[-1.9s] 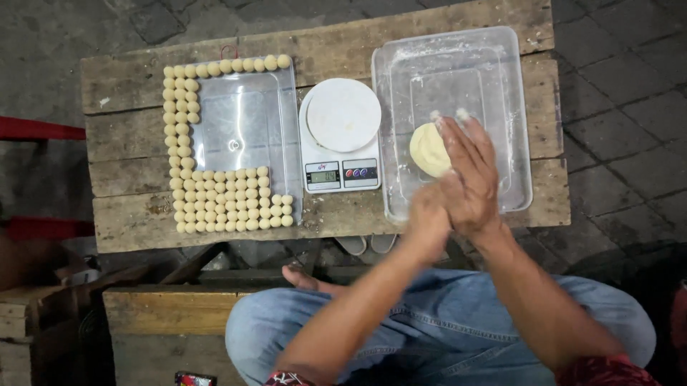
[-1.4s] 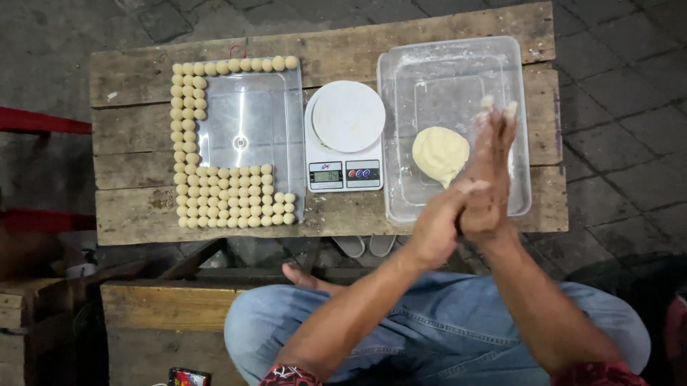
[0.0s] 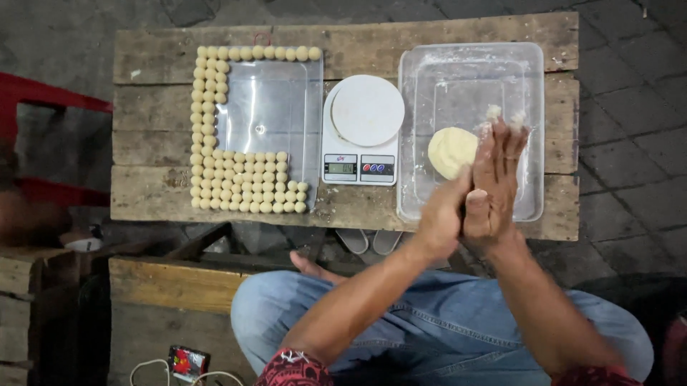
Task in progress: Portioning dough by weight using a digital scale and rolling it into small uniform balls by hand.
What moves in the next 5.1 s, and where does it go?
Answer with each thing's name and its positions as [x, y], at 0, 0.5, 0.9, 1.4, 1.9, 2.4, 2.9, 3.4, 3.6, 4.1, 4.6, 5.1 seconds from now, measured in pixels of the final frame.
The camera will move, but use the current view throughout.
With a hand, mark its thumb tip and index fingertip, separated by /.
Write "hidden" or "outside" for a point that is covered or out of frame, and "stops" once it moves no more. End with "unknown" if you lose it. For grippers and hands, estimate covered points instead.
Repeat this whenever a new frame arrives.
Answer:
small dough ball: hidden hidden hidden [447, 184] [291, 163] hidden hidden hidden hidden hidden hidden [296, 182]
left hand: [473, 195]/[475, 175] [457, 189]/[468, 177] [464, 171]/[485, 158] [448, 183]/[450, 169] [290, 163]/[299, 157] [274, 184]/[302, 179] [295, 184]/[285, 177] [292, 182]/[287, 178] [281, 184]/[288, 178] [308, 192]/[296, 178] [297, 178]/[296, 180] [429, 226]/[438, 212]
right hand: [464, 197]/[470, 145] [440, 228]/[438, 182] [460, 209]/[470, 145] [540, 184]/[503, 130] [538, 158]/[495, 134] [533, 155]/[491, 142] [527, 148]/[491, 138] [526, 148]/[491, 138] [525, 147]/[492, 139] [527, 143]/[498, 135] [523, 135]/[498, 136] [485, 191]/[490, 173]

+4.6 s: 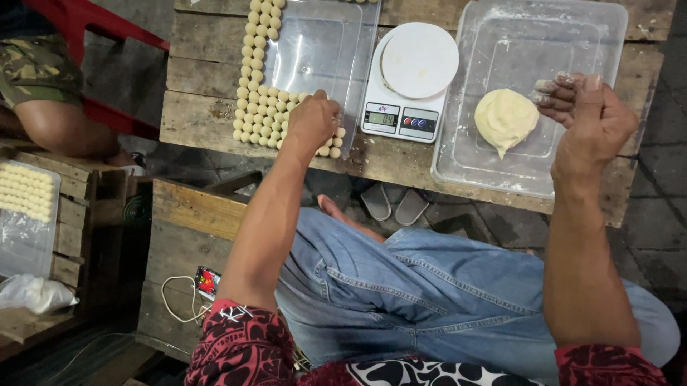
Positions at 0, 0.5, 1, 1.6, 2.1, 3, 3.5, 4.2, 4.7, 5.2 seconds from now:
small dough ball: hidden hidden hidden hidden [535, 133] [494, 129] [486, 119] [434, 74] [423, 65] [423, 65]
left hand: [336, 117]/[335, 119] [463, 178]/[476, 165] [477, 183]/[477, 183] [475, 181]/[489, 173] [481, 183]/[491, 170] [500, 140]/[489, 111] [478, 121]/[479, 108] [440, 79]/[435, 64] [435, 93]/[418, 62] [476, 189]/[483, 177]
right hand: [592, 76]/[561, 81] [532, 142]/[542, 125] [508, 145]/[538, 125] [516, 138]/[529, 129] [530, 134]/[541, 128] [548, 131]/[517, 113] [512, 130]/[501, 126] [582, 117]/[585, 98] [564, 112]/[567, 101] [539, 130]/[539, 116]

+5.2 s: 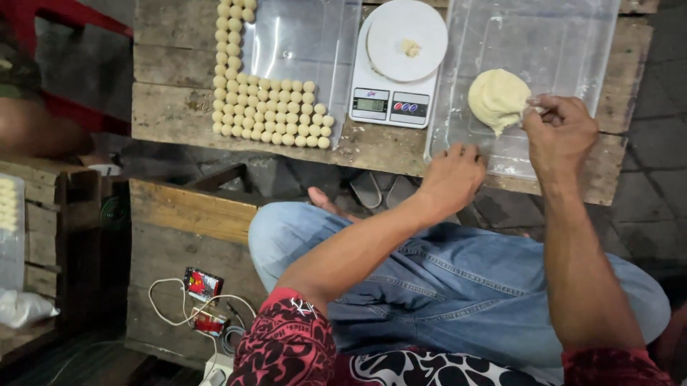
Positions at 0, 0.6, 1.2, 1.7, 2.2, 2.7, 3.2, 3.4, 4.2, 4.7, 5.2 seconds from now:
small dough ball: [410, 48] [410, 48] [410, 48] [410, 48] [410, 48] [413, 49] [481, 136] [489, 137] hidden hidden hidden
left hand: [470, 175]/[477, 163] [470, 176]/[468, 172] [471, 172]/[468, 170] [491, 118]/[480, 92] [422, 59]/[420, 40] [410, 51]/[405, 48] [479, 143]/[478, 129] [486, 145]/[487, 132] [466, 90]/[499, 109] [420, 113]/[450, 77] [422, 144]/[393, 78]
right hand: [533, 113]/[533, 99] [509, 116]/[521, 103] [529, 106]/[540, 100] [544, 111]/[541, 83] [549, 99]/[541, 81] [523, 114]/[522, 97] [487, 142]/[494, 125] [495, 142]/[501, 130] [473, 112]/[474, 65] [395, 151]/[390, 91] [477, 67]/[463, 37]

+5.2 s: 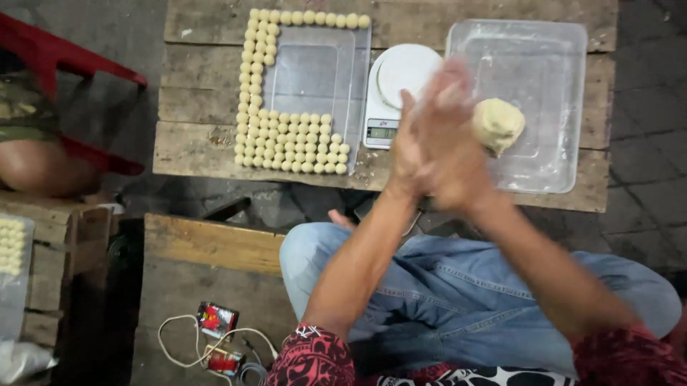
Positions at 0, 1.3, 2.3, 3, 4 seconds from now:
left hand: [442, 158]/[413, 104] [342, 136]/[351, 127] [332, 141]/[337, 136] [347, 140]/[358, 126] [501, 199]/[502, 162]
right hand: [481, 94]/[473, 69] [538, 151]/[525, 139] [536, 149]/[521, 139] [548, 141]/[546, 135] [519, 133]/[524, 125]

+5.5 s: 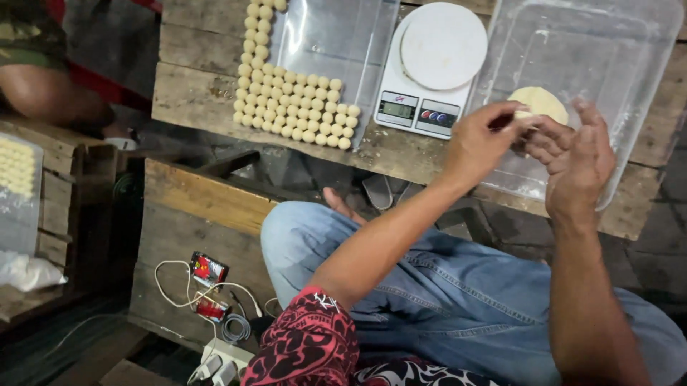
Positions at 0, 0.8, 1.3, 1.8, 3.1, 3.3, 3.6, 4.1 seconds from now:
small dough ball: [523, 117] [454, 47] [447, 53] stops
left hand: [525, 124]/[524, 108] [457, 59]/[454, 42] [465, 60]/[456, 28] [508, 190]/[510, 178] [510, 110]/[512, 102] [478, 67]/[467, 60] [441, 57]/[438, 46] [444, 57]/[450, 50]
right hand: [585, 130]/[577, 104] [645, 126]/[627, 110] [603, 120]/[608, 113] [544, 139]/[558, 129] [598, 121]/[565, 130] [609, 122]/[578, 128] [602, 121]/[574, 128] [566, 126]/[552, 129]

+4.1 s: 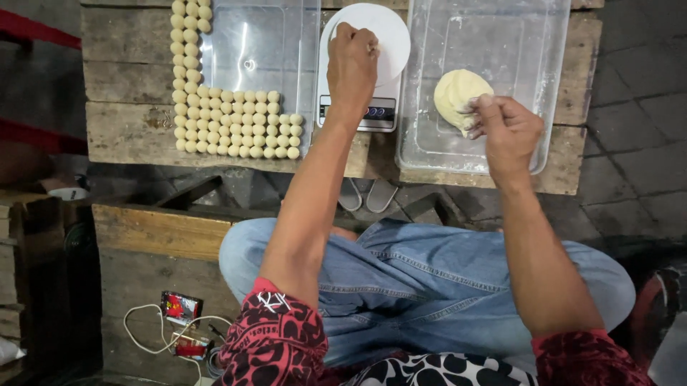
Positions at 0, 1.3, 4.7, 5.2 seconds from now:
small dough ball: [371, 48] [462, 108] hidden hidden
left hand: [368, 50]/[371, 43] [453, 100]/[445, 78] [479, 115]/[478, 104] [481, 151]/[484, 148]
right hand: [484, 96]/[474, 102] [464, 115]/[472, 104] [475, 139]/[475, 108] [466, 163]/[472, 100]

